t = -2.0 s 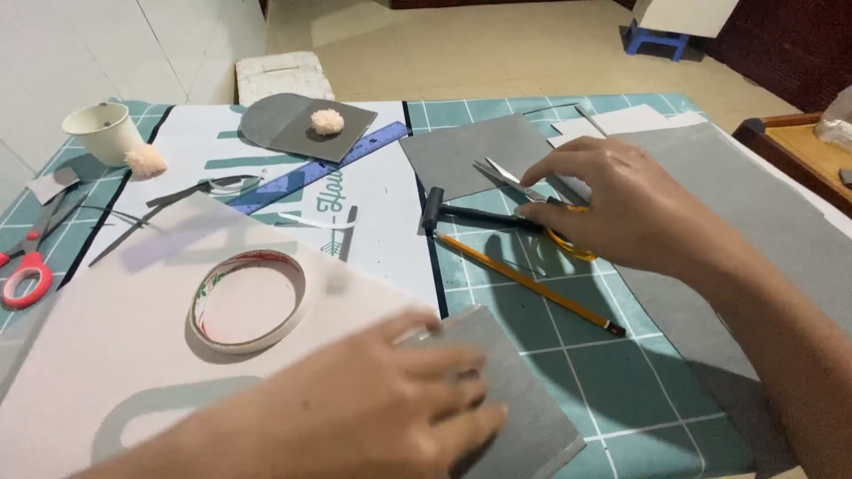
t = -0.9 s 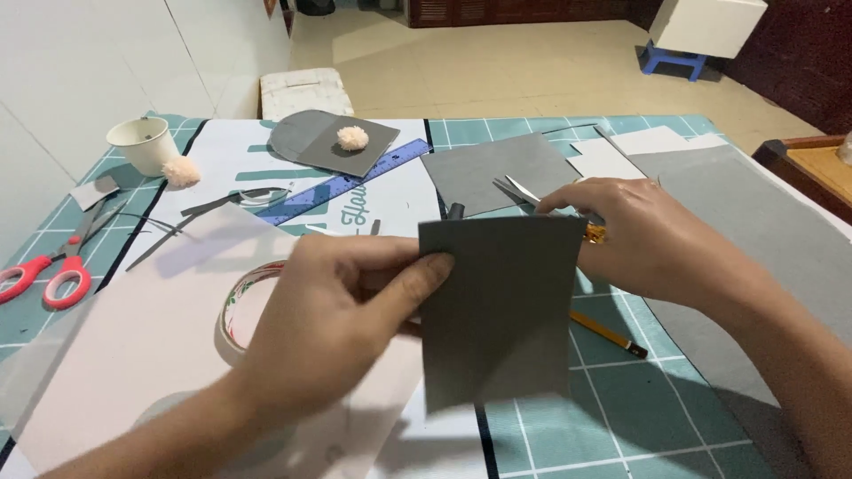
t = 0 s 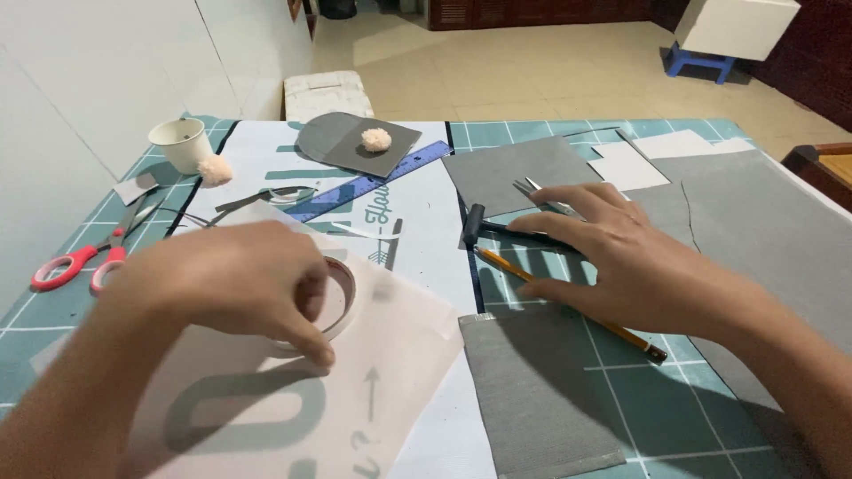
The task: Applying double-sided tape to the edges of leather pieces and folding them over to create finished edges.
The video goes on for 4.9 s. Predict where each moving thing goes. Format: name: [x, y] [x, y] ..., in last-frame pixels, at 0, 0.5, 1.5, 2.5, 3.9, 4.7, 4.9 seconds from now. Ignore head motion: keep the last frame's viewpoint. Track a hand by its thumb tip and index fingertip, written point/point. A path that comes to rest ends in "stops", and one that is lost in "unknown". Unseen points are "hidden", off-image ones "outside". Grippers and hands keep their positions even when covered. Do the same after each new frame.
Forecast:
roll of double-sided tape: [306, 303] [446, 313] [492, 266] [493, 271] [482, 262] [477, 263] [442, 229]
left hand: [323, 364]/[282, 338] [464, 349]/[478, 346] [471, 310]/[496, 290] [456, 312]/[483, 299] [453, 305]/[479, 279] [443, 306]/[490, 289] [448, 291]/[464, 280]
right hand: [527, 296]/[503, 226] [492, 356]/[476, 354] [551, 302]/[531, 321] [552, 305]/[536, 326] [543, 285]/[519, 298] [529, 292]/[511, 282] [522, 264]/[517, 207]

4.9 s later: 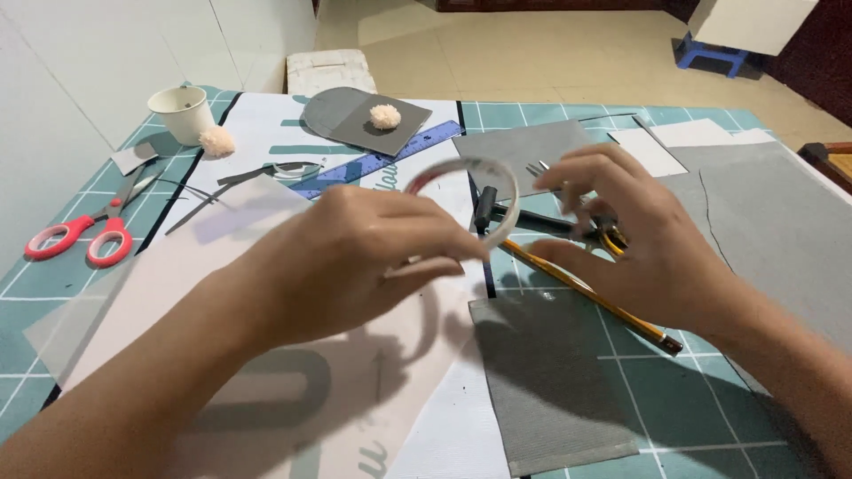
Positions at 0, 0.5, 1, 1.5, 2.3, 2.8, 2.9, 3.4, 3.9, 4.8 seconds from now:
small gray leather rectangle: [550, 379] [554, 382] [577, 378] [550, 376] [541, 340] [571, 368] stops
roll of double-sided tape: [459, 208] [431, 182] [428, 177] [448, 175] [437, 182] [471, 221] [483, 232] [455, 231] [454, 226] [464, 263]
left hand: [462, 274]/[479, 263] [439, 238]/[473, 206] [439, 227]/[466, 201] [453, 232]/[441, 225] [435, 239]/[461, 192] [465, 279]/[494, 222] [478, 300]/[504, 228] [502, 276]/[505, 243] [514, 290]/[519, 268] [522, 311]/[507, 256]
right hand: [537, 250]/[535, 189] [519, 371]/[505, 374] [531, 350]/[546, 363] [523, 364]/[526, 386] [516, 385]/[524, 391] [567, 418]/[536, 387] [543, 302]/[574, 284] [524, 260]/[496, 249] [526, 264]/[506, 258] [517, 267]/[516, 270]

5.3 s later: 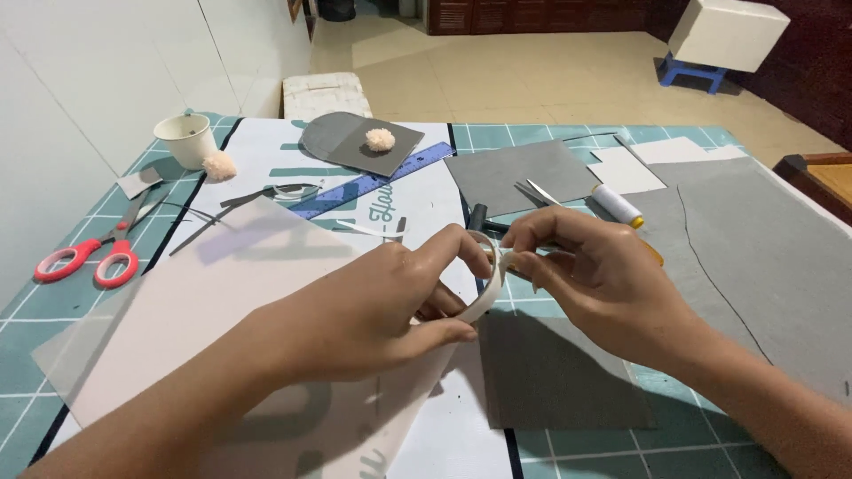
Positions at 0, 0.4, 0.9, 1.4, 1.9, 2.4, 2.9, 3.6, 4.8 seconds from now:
roll of double-sided tape: [461, 277] [455, 277] [466, 332] [453, 368] [448, 377] [448, 373] [449, 362] [444, 360] [420, 274]
orange-handled scissors: [586, 228] [586, 228] [586, 228] [586, 228] [586, 228] [586, 228] [586, 228] [586, 228] [573, 200]
strip of white tape: hidden hidden [565, 332] [561, 403] [560, 420] [563, 420] [558, 383] [522, 229] [437, 159]
left hand: [473, 340]/[485, 286] [468, 335]/[486, 272] [475, 373]/[458, 397] [473, 441]/[444, 430] [451, 428]/[409, 446] [449, 425]/[417, 450] [447, 406]/[443, 407] [469, 330]/[494, 276] [422, 266]/[443, 171]
right hand: [514, 265]/[507, 258] [513, 276]/[502, 246] [629, 324]/[620, 322] [648, 379]/[624, 376] [659, 407]/[629, 395] [660, 407]/[633, 404] [666, 373]/[635, 360] [581, 163]/[567, 134] [632, 239]/[619, 188]

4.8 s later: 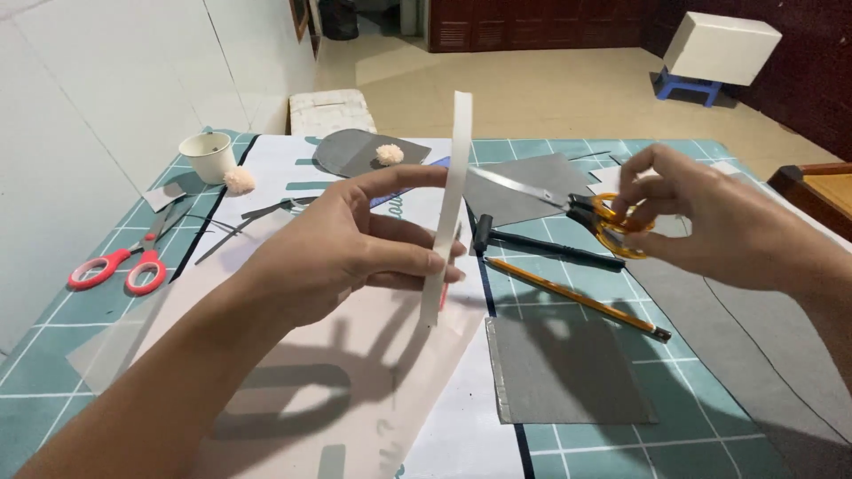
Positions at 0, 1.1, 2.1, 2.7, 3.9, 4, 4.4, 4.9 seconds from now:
roll of double-sided tape: [441, 277] [422, 263] hidden hidden [384, 227] stops
orange-handled scissors: [580, 208] [545, 252] [567, 213] [577, 195] [553, 240] [559, 228] [546, 270] [528, 276]
strip of white tape: [457, 170] [460, 158] [354, 45] [471, 150] [498, 236] [484, 213] [420, 167] [431, 184]
left hand: [445, 268]/[460, 182] [442, 258]/[457, 180] [401, 198]/[356, 80] [437, 203]/[471, 176] [506, 269]/[509, 268] [492, 246]/[498, 251] [436, 191]/[431, 187] [449, 215]/[439, 201]
right hand: [636, 244]/[624, 196] [589, 261]/[537, 247] [566, 256]/[561, 202] [573, 234]/[551, 199] [537, 294]/[520, 247] [547, 272]/[528, 231] [528, 296]/[510, 244] [520, 311]/[496, 259]

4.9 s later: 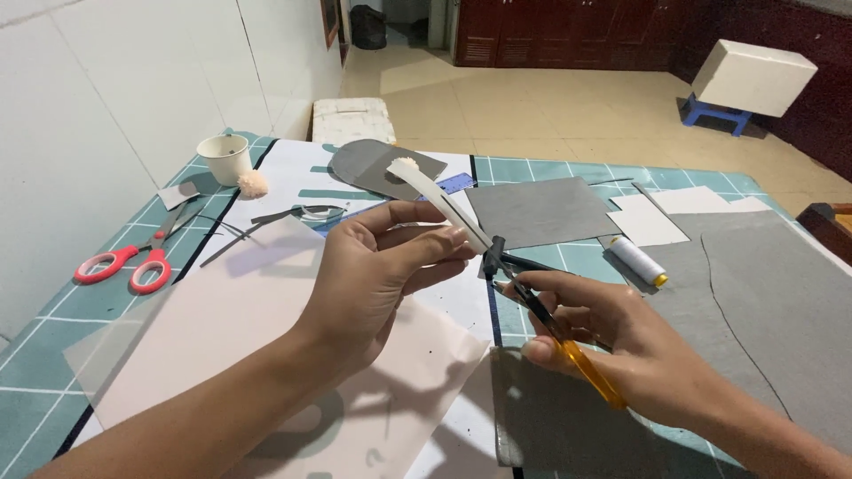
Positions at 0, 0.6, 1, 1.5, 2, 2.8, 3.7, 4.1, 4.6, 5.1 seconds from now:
orange-handled scissors: [535, 306] [534, 305] [533, 306] [533, 304] [540, 301] [566, 292] [545, 310] [540, 311] stops
strip of white tape: [439, 202] [441, 203] [441, 202] [436, 195] [442, 189] [409, 167] [457, 218] [461, 223] [460, 224] [467, 222]
left hand: [456, 236]/[447, 221] [457, 237]/[446, 220] [456, 237]/[450, 218] [457, 237]/[451, 217] [415, 201]/[435, 190] [414, 183]/[411, 187] [455, 221]/[456, 238] [460, 229]/[463, 244] [459, 224]/[462, 240] [446, 226]/[458, 234]
right hand: [524, 342]/[503, 283] [523, 348]/[499, 281] [520, 347]/[499, 280] [523, 346]/[506, 284] [530, 349]/[519, 279] [563, 322]/[521, 297] [524, 351]/[502, 290] [521, 352]/[512, 277] stops

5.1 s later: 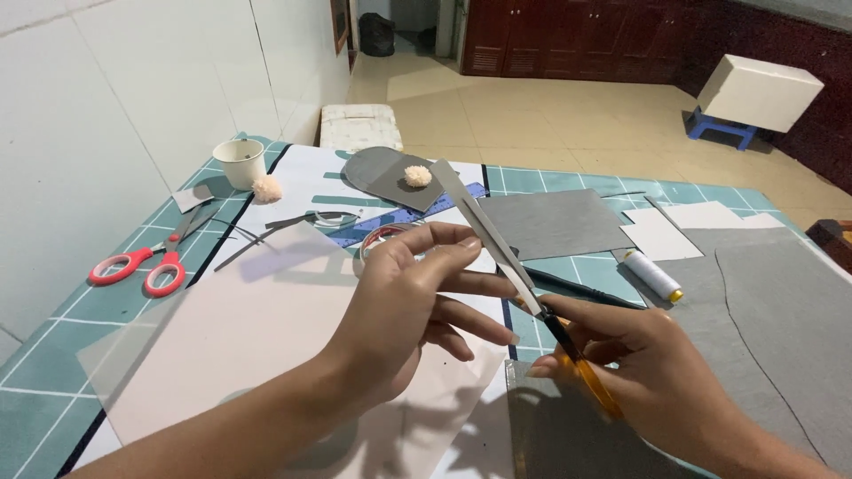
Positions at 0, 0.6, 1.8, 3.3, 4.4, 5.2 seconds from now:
orange-handled scissors: [554, 323] [574, 307] [606, 287] [589, 326] [549, 319] [545, 320]
strip of white tape: [486, 234] [504, 220] [441, 176] [480, 226] [504, 264] [504, 264]
left hand: [472, 240]/[482, 248] [465, 250]/[500, 246] [446, 198]/[430, 183] [462, 227]/[448, 196] [487, 260]/[480, 222] [489, 260]/[445, 205]
right hand: [540, 372]/[531, 291] [557, 362]/[556, 280] [594, 306]/[566, 288] [579, 358]/[535, 319] [524, 366]/[522, 279] [525, 360]/[521, 277]

